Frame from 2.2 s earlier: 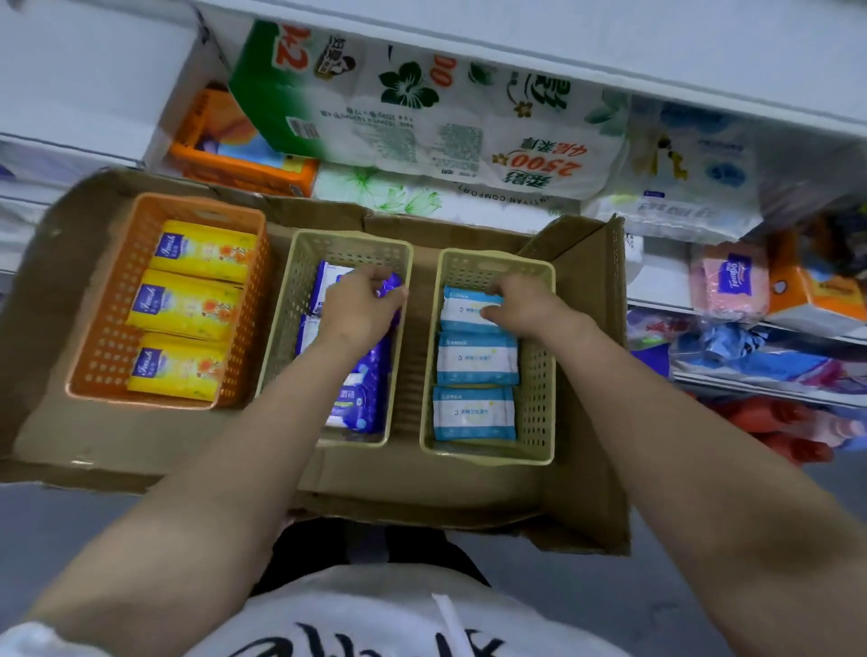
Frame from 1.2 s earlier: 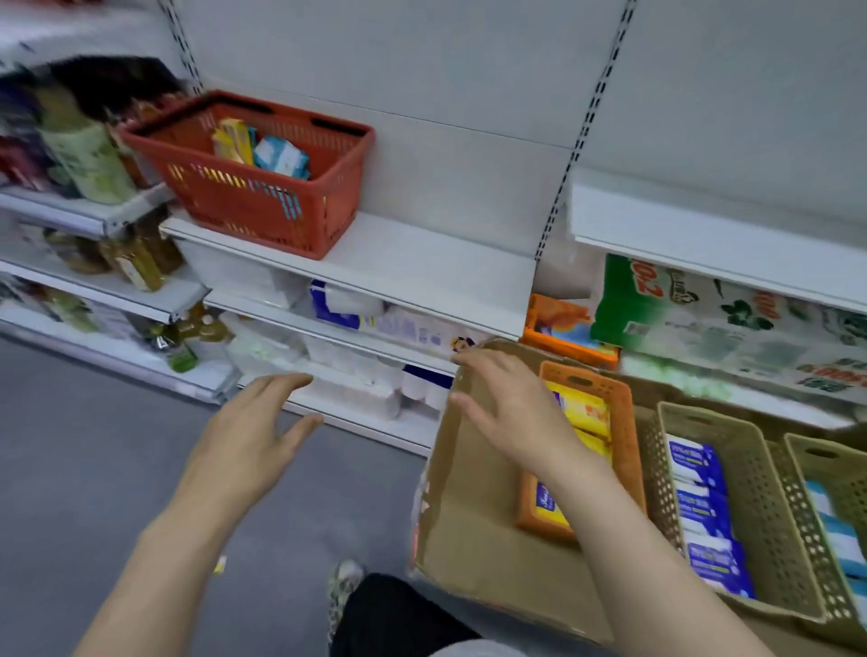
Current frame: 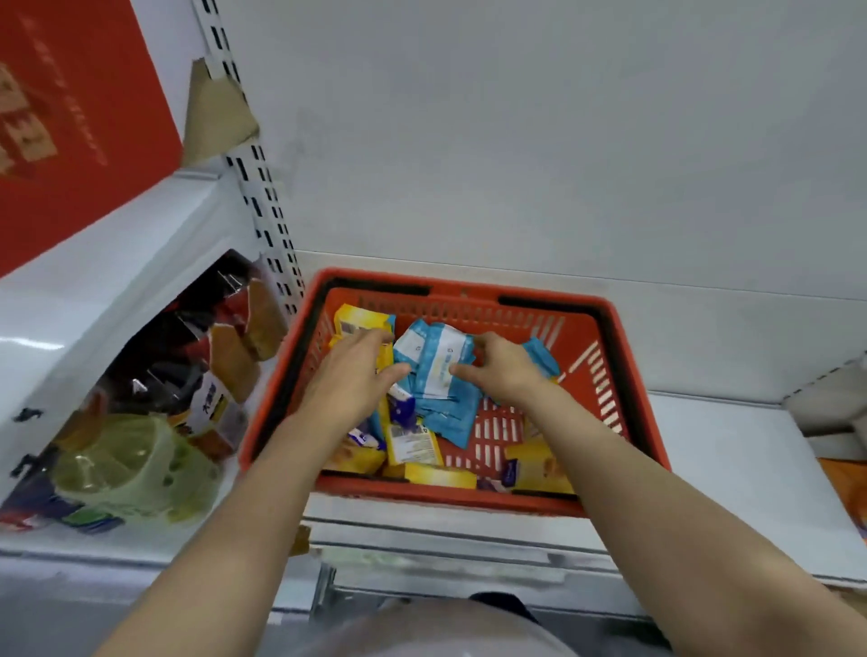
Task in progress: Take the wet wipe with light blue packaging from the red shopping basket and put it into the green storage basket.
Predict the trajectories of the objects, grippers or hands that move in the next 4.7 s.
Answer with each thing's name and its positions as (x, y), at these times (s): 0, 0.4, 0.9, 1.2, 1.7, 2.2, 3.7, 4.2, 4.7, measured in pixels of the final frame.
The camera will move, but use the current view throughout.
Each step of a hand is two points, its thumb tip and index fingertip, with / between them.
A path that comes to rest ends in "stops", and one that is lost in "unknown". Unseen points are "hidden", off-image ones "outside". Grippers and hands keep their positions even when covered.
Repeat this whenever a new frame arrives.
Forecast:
light blue wet wipe pack: (443, 363) (426, 397) (433, 407) (436, 366) (484, 350) (750, 590) outside outside outside
light blue wet wipe pack: (412, 345) (412, 345) (412, 345) (428, 320) (407, 328) (637, 460) outside outside outside
left hand: (407, 362)/(390, 329) (396, 344)/(381, 322) (393, 335)/(381, 323) (406, 321)/(389, 334) (406, 318)/(404, 313) (680, 508)/(660, 466) outside outside outside
right hand: (450, 368)/(472, 347) (425, 376)/(461, 361) (423, 381)/(445, 374) (436, 339)/(437, 352) (511, 346)/(519, 351) (775, 601)/(818, 543) outside outside outside

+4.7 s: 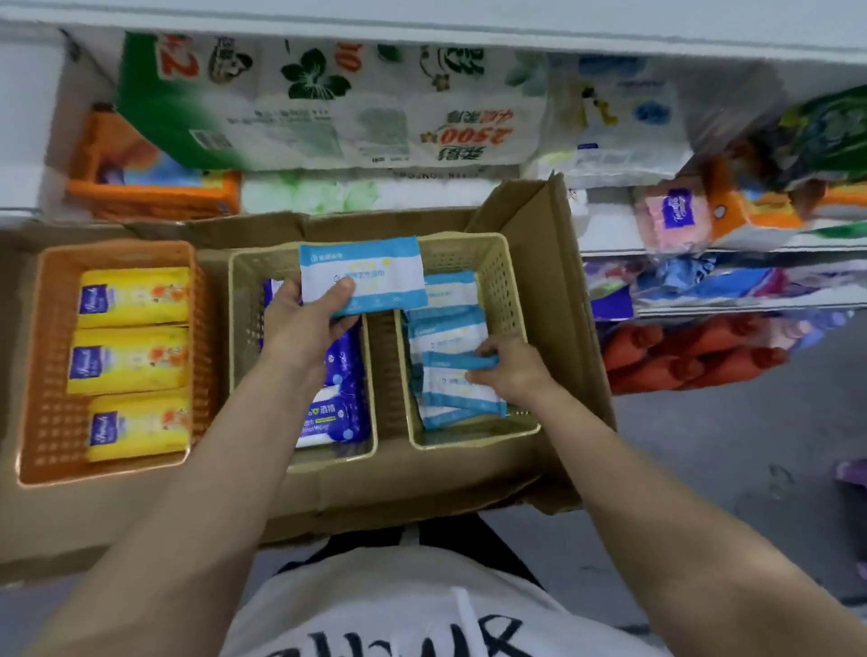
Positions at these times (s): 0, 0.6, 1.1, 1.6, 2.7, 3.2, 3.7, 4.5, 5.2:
light blue wet wipe pack: (363, 276) (389, 315) (482, 240) (432, 290) (441, 297) stops
left hand: (349, 278)/(332, 267) (373, 318)/(359, 308) (402, 303)/(380, 294) (391, 307)/(385, 296) (298, 291)/(261, 261) outside outside outside outside
right hand: (464, 373)/(475, 354) (465, 314)/(470, 300) (486, 233)/(488, 220) (443, 292)/(437, 258) (423, 232)/(419, 198) outside outside outside outside

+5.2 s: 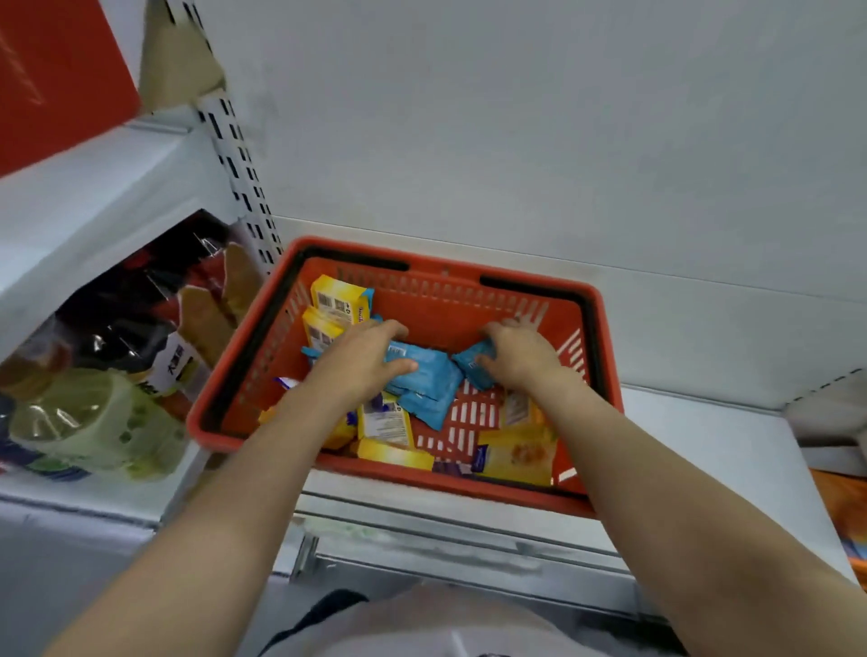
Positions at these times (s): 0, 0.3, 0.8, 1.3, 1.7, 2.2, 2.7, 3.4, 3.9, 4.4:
light blue wet wipe pack: hidden (493, 384) (496, 402) (491, 354) (483, 324) (599, 399) outside hidden outside outside
light blue wet wipe pack: (416, 368) (419, 371) (426, 379) (422, 325) (399, 304) (495, 354) outside outside outside outside
left hand: (416, 361)/(405, 328) (430, 358)/(424, 334) (418, 381)/(424, 345) (425, 308)/(412, 306) (396, 276)/(391, 279) (496, 343)/(490, 331) outside outside outside outside
right hand: (477, 356)/(487, 335) (493, 349)/(508, 349) (495, 395)/(501, 371) (485, 342)/(511, 331) (491, 318)/(525, 309) (585, 405)/(610, 399) outside unknown

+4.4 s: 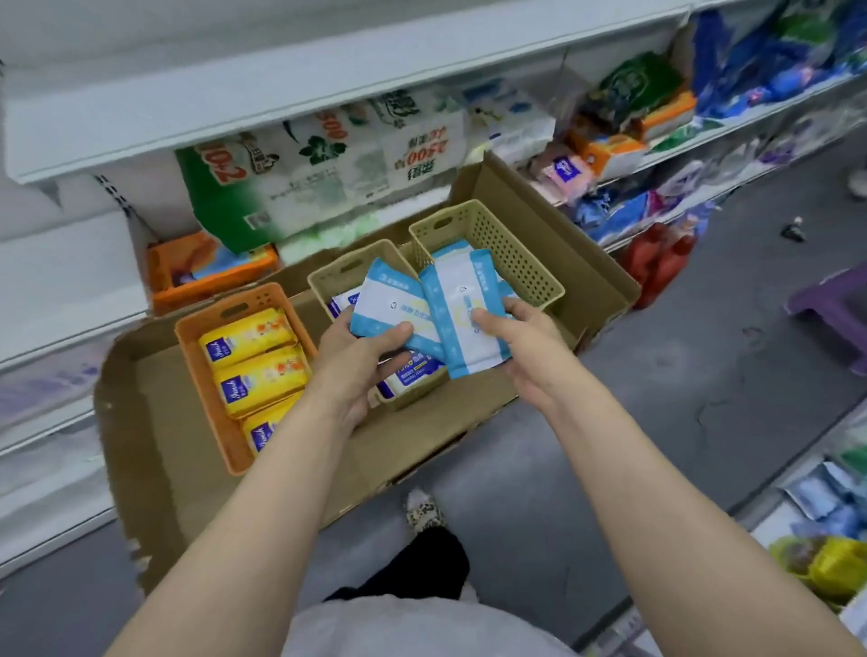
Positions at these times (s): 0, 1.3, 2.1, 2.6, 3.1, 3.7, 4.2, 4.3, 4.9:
light blue wet wipe pack: (467, 312) (446, 251) (454, 250) (454, 250) (454, 250) (454, 250) (454, 250) (454, 250) hidden
light blue wet wipe pack: (402, 313) (421, 259) (471, 244) (470, 276) (476, 276) (476, 276) (476, 276) (476, 276) hidden
left hand: (411, 328)/(392, 307) (411, 261)/(397, 269) (440, 260)/(427, 262) (440, 263)/(429, 263) (433, 256)/(421, 254) (256, 278)/(211, 250) outside outside outside
right hand: (469, 317)/(475, 306) (451, 252)/(443, 237) (470, 241)/(464, 236) (472, 280)/(465, 256) (469, 268)/(464, 252) (330, 159)/(303, 128) outside outside outside

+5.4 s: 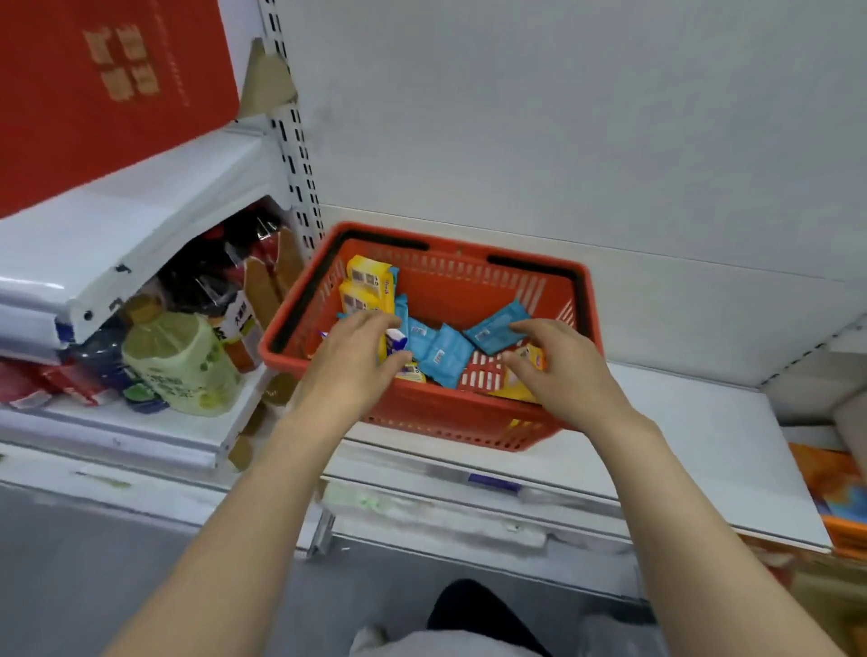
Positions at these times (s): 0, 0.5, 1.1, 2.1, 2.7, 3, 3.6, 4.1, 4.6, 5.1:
light blue wet wipe pack: (446, 355) (446, 355) (446, 321) (427, 308) (433, 284) (477, 291) outside outside outside outside
light blue wet wipe pack: (497, 328) (497, 328) (497, 328) (473, 302) (488, 302) (546, 327) outside outside outside outside
left hand: (407, 352)/(397, 320) (396, 318)/(390, 299) (435, 308)/(415, 290) (418, 293)/(418, 289) (422, 272)/(425, 265) (471, 288)/(463, 262) outside outside outside outside
right hand: (504, 357)/(509, 329) (427, 344)/(427, 329) (452, 318)/(467, 305) (469, 292)/(484, 302) (483, 306)/(538, 283) (555, 327)/(597, 325) outside outside outside outside

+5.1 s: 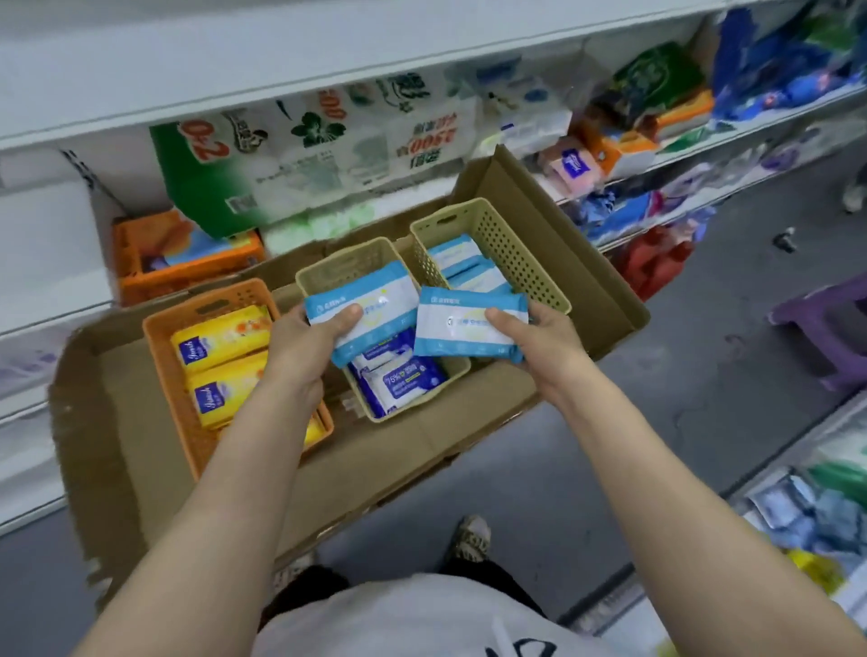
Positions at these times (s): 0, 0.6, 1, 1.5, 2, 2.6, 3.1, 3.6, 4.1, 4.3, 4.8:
light blue wet wipe pack: (363, 312) (428, 269) (431, 272) (462, 258) (459, 248) (451, 254) (462, 250) (462, 250) (462, 250) (462, 250) hidden
light blue wet wipe pack: (470, 324) (507, 308) (498, 319) (511, 310) (511, 310) (511, 310) (511, 310) (511, 310) (511, 310) hidden hidden
left hand: (360, 306)/(344, 297) (424, 266)/(406, 262) (425, 267)/(408, 267) (454, 255)/(442, 255) (441, 268)/(426, 269) (444, 267)/(431, 268) (430, 253)/(414, 256) (298, 245)/(252, 217) outside outside outside
right hand: (487, 314)/(490, 308) (510, 298)/(519, 287) (506, 317)/(506, 291) (464, 227)/(460, 227) (461, 230)/(460, 223) (456, 253)/(452, 234) (457, 238)/(453, 228) (392, 135)/(368, 97) (27, 476)/outside outside outside

